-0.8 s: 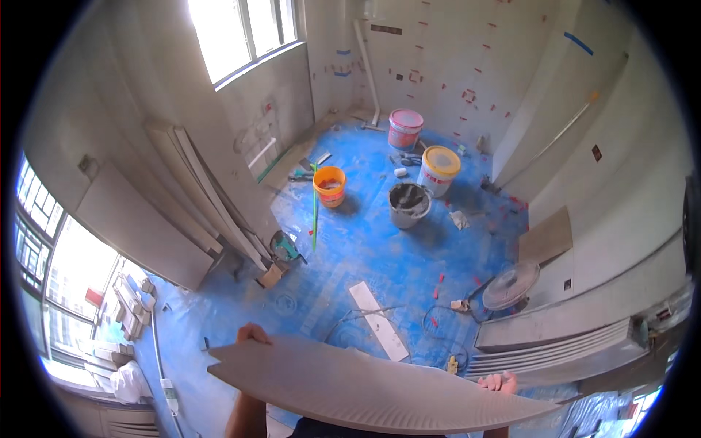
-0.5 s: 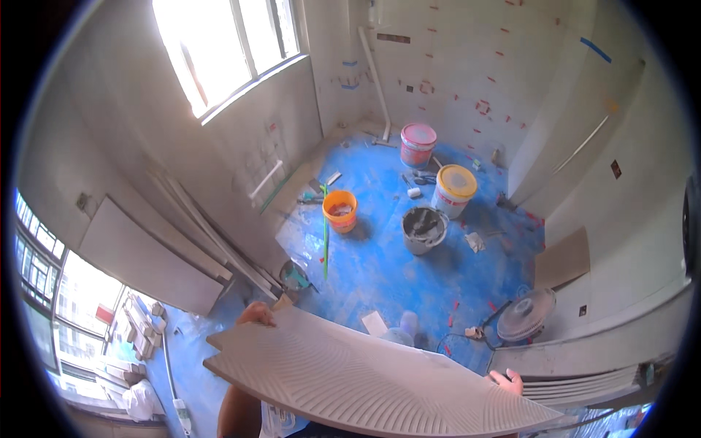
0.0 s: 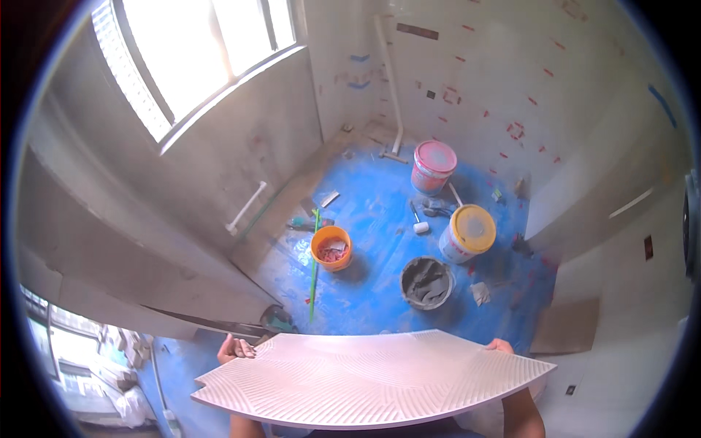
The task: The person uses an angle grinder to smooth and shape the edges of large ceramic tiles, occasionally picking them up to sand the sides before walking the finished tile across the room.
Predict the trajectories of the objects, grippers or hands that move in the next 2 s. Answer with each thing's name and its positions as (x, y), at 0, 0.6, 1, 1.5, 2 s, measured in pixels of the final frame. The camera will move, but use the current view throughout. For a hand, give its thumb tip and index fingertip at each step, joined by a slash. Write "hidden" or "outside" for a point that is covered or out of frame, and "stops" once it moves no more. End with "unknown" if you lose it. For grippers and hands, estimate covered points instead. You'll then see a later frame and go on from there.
large notched ceramic tile: (367, 378) (380, 226) (370, 170) (365, 126) (334, 135)
left hand: (224, 334)/(238, 355) (249, 229)/(255, 244) (267, 190)/(274, 197) (280, 183)/(292, 178) (271, 186)/(283, 182)
right hand: (488, 347)/(478, 352) (476, 187)/(466, 198) (444, 141)/(441, 148) (396, 94)/(394, 102) (359, 105)/(358, 112)

